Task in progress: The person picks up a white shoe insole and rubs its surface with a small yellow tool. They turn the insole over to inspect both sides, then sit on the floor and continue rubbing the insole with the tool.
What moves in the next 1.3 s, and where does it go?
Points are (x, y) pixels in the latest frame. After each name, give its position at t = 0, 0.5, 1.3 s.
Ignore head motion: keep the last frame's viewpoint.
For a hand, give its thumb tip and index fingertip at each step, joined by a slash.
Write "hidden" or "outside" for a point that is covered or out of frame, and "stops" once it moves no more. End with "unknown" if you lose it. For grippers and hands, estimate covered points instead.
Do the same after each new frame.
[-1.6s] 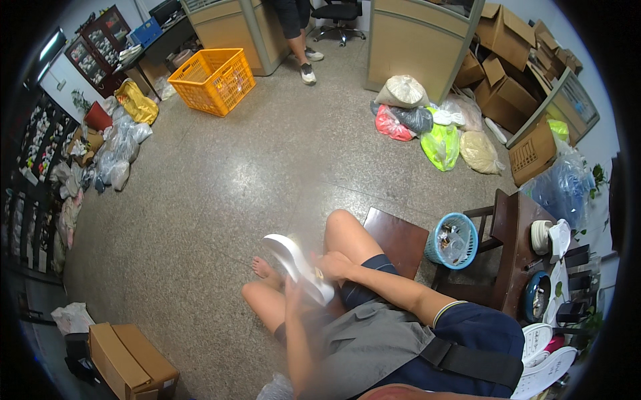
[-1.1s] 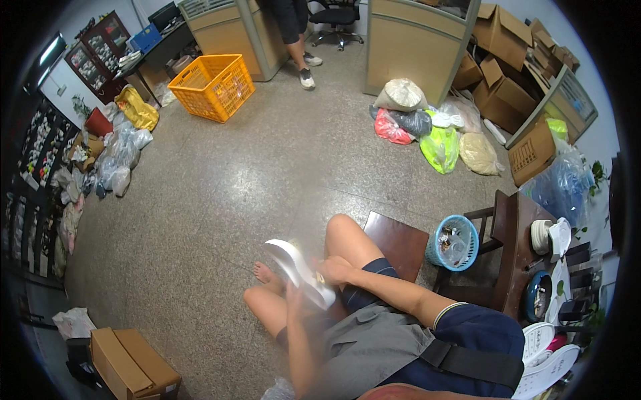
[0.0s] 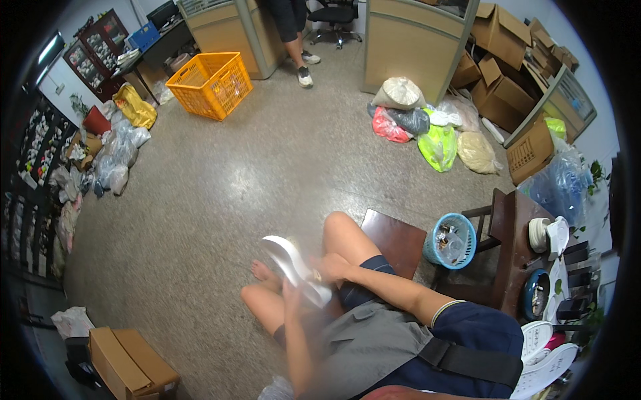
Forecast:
white shoe insole: (296, 271) (294, 267) (282, 254)
left hand: (303, 280)/(293, 269) (239, 321)/(166, 297) unknown
right hand: (312, 278)/(312, 266) (309, 276)/(309, 257) (310, 274)/(304, 253)

